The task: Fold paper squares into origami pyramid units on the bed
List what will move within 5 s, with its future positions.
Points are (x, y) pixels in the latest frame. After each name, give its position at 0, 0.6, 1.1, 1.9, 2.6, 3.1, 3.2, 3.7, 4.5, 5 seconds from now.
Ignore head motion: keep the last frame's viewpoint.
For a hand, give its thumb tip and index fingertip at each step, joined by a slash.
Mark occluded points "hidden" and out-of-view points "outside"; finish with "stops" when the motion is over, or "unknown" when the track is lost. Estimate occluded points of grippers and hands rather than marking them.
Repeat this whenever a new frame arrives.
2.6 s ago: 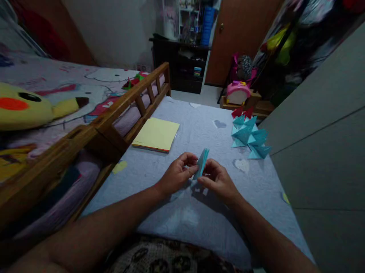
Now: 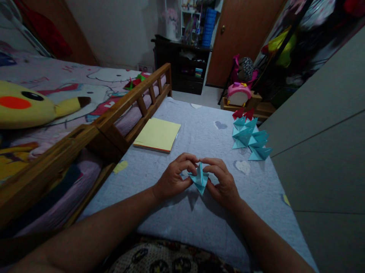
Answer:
left hand: (196, 177)/(197, 177) (196, 180)/(198, 176) (196, 181)/(199, 179) (199, 179)/(197, 177) (202, 188)/(201, 181) (201, 189)/(200, 187) (201, 189)/(200, 188) (199, 186)/(198, 186) (200, 195)/(199, 191) (200, 193)/(197, 190)
right hand: (205, 177)/(201, 173) (206, 178)/(201, 170) (203, 180)/(198, 177) (211, 175)/(204, 176) (209, 177)/(208, 181) (211, 176)/(210, 182) (211, 175)/(209, 182) (210, 177)/(208, 179) (212, 177)/(211, 178) (212, 175)/(211, 177)

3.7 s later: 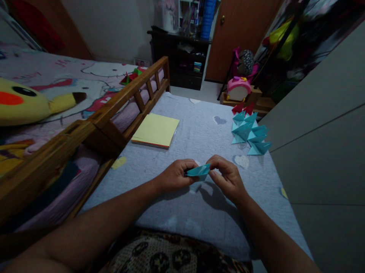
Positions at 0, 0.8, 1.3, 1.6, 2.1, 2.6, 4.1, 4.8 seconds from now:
left hand: (198, 180)/(197, 180) (199, 189)/(198, 185) (199, 187)/(195, 184) (198, 184)/(195, 182) (200, 177)/(193, 177) (199, 175)/(198, 162) (198, 173)/(199, 170) (195, 169)/(193, 171)
right hand: (208, 171)/(207, 173) (211, 172)/(209, 172) (211, 170)/(210, 172) (214, 164)/(213, 164) (201, 170)/(202, 173) (201, 169)/(201, 172) (198, 174)/(195, 174) (204, 168)/(205, 168)

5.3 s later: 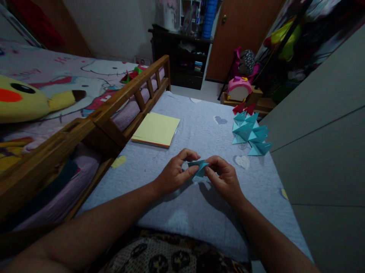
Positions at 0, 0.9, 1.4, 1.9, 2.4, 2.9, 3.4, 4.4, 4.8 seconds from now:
light blue folded origami paper: (200, 167) (201, 176) (199, 174) (198, 170) (200, 170) (201, 171) (203, 168) (201, 169) (198, 163)
left hand: (197, 168)/(199, 162) (201, 182)/(200, 182) (200, 178)/(199, 179) (201, 177)/(199, 179) (204, 176)/(198, 182) (202, 175)/(197, 180) (201, 170)/(198, 176) (193, 163)/(201, 159) (189, 158)/(194, 160)
right hand: (204, 168)/(205, 170) (208, 172)/(207, 176) (210, 171)/(206, 175) (204, 170)/(206, 175) (202, 168)/(202, 175) (213, 161)/(202, 162) (204, 165)/(205, 171) (209, 165)/(206, 166) (208, 160)/(203, 164)

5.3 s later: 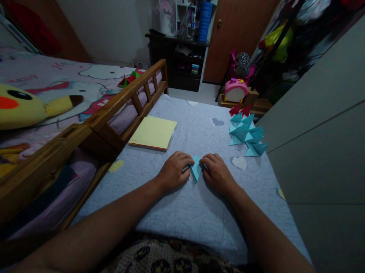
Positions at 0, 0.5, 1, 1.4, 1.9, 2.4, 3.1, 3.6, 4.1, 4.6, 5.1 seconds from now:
light blue folded origami paper: (196, 168) (196, 168) (196, 164) (196, 164) (197, 164) (196, 164) (188, 164) (193, 161) stops
left hand: (189, 169)/(196, 166) (192, 167)/(194, 165) (191, 159)/(190, 161) (191, 159)/(193, 159) (193, 166)/(195, 166) (187, 162)/(195, 163) (197, 160)/(197, 154) (194, 157)/(194, 154) (189, 164)/(195, 161) (185, 167)/(193, 162) (189, 163)/(192, 162)
right hand: (204, 167)/(198, 165) (202, 165)/(197, 165) (202, 160)/(201, 163) (202, 160)/(199, 162) (203, 168)/(198, 166) (201, 163)/(204, 162) (202, 169)/(196, 157) (200, 165)/(196, 162) (204, 165)/(198, 163) (197, 168)/(193, 165) (200, 166)/(196, 164)

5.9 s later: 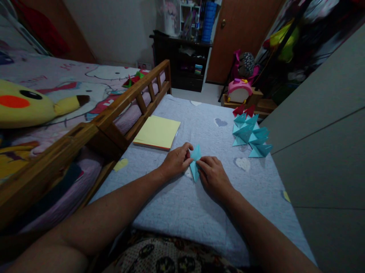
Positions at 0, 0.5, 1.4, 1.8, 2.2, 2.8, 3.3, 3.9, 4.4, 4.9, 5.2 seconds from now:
light blue folded origami paper: (194, 162) (196, 163) (196, 163) (197, 163) (196, 161) (201, 158) (203, 157) (202, 156) (206, 160) (207, 164) (207, 164)
left hand: (191, 160)/(194, 152) (191, 167)/(193, 165) (189, 170)/(189, 170) (187, 168)/(188, 170) (192, 161)/(189, 159) (197, 158)/(193, 157) (198, 160)/(199, 158) (196, 159)/(198, 156) (200, 165)/(200, 162) (204, 172)/(205, 167) (205, 173)/(205, 167)
right hand: (199, 169)/(193, 165) (201, 171)/(191, 162) (204, 173)/(196, 164) (209, 169)/(203, 167) (202, 165)/(203, 163) (207, 163)/(207, 163) (211, 162)/(214, 162) (210, 165)/(210, 167) (211, 163)/(210, 161) (209, 163)/(208, 164) (208, 164)/(208, 168)

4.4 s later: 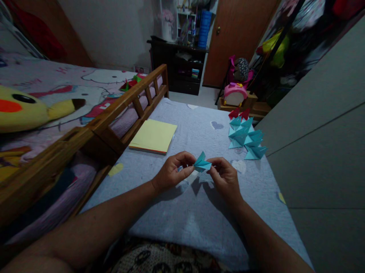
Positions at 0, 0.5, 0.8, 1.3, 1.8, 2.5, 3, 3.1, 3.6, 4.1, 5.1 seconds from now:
light blue folded origami paper: (202, 163) (203, 167) (203, 167) (203, 166) (204, 166) (202, 166) (201, 165) (202, 166) (200, 167) (199, 171) (200, 179)
left hand: (196, 169)/(196, 165) (201, 175)/(201, 170) (201, 176)/(201, 171) (201, 176)/(200, 170) (202, 179)/(200, 171) (200, 174)/(199, 173) (204, 179)/(198, 171) (202, 174)/(199, 170) (201, 171)/(198, 171) (203, 170)/(200, 172) (203, 177)/(199, 180)
right hand: (207, 166)/(206, 165) (205, 166)/(204, 167) (204, 167)/(204, 171) (207, 165)/(203, 170) (203, 168)/(203, 171) (201, 174)/(199, 169) (201, 170)/(200, 171) (201, 170)/(200, 172) (201, 171)/(200, 172) (201, 166)/(200, 171) (204, 165)/(205, 170)

